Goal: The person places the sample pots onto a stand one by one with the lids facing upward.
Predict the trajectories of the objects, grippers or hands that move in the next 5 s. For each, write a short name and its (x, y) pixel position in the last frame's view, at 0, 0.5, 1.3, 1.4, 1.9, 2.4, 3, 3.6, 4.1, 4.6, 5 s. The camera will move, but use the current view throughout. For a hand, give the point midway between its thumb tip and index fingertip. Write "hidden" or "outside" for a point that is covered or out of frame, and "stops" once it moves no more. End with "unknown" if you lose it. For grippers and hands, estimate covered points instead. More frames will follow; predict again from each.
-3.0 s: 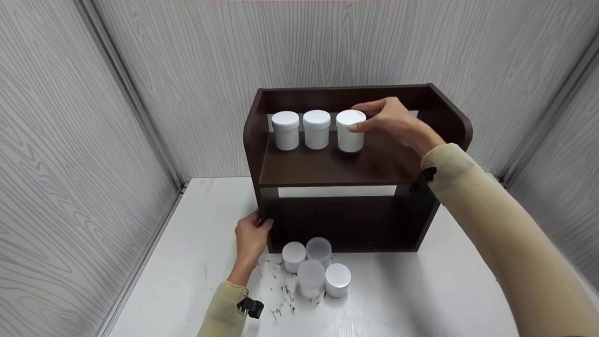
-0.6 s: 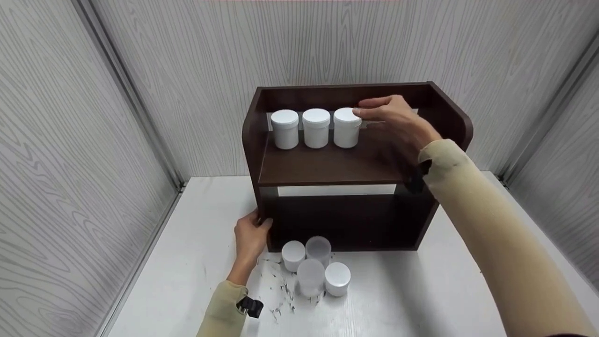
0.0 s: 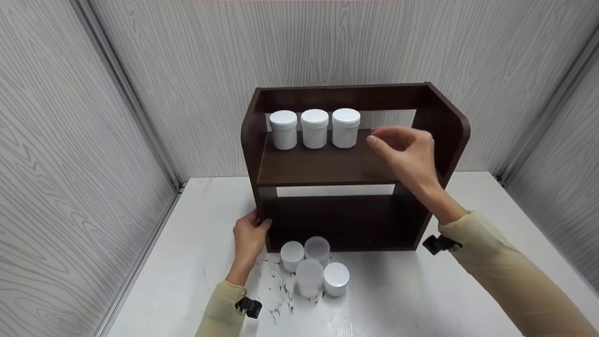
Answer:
small white sample pot: (336, 279) (336, 279) (336, 279) (336, 279) (336, 279) (336, 279) (338, 278) (338, 278) (339, 278) (343, 274) (348, 269)
right hand: (366, 132) (373, 201) (346, 264) (344, 267) (337, 271) (334, 270) (335, 270) (336, 269) (336, 269) (340, 265) (345, 259)

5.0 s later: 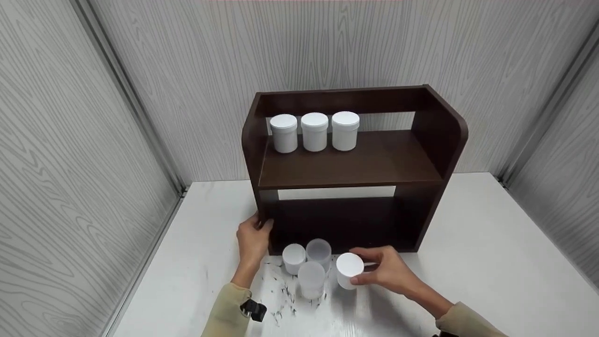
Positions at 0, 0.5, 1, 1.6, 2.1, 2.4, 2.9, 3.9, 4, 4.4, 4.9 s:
small white sample pot: (349, 271) (352, 257) (352, 239) (340, 214) (328, 189) (316, 172) (297, 160) (286, 154) stops
right hand: (346, 261) (349, 248) (347, 229) (336, 204) (325, 176) (313, 159) (295, 146) (281, 141) (281, 141) (279, 142) (289, 144)

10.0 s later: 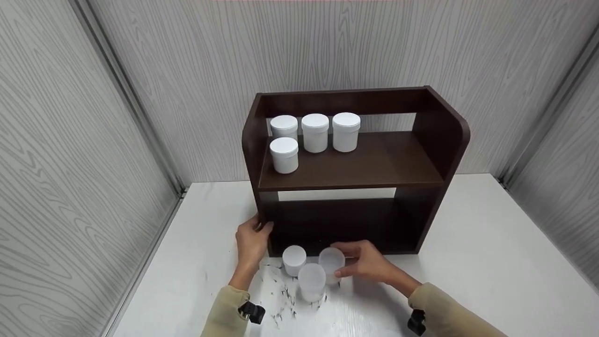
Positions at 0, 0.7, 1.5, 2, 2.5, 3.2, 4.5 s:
translucent sample pot: (331, 265) (334, 267) (337, 269) (340, 266) (342, 258) (343, 238) (336, 182)
right hand: (329, 255) (332, 258) (335, 258) (337, 254) (338, 246) (340, 225) (333, 167)

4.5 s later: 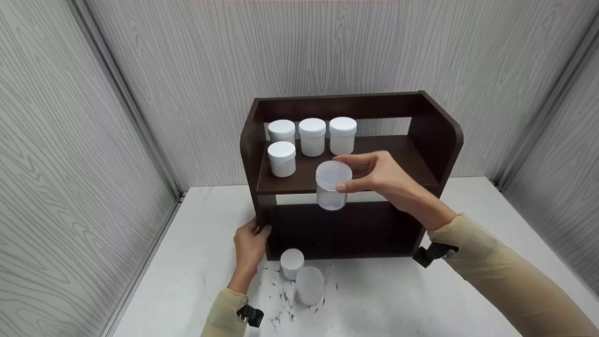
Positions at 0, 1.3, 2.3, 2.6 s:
translucent sample pot: (332, 185) (317, 156) stops
right hand: (330, 170) (312, 141) stops

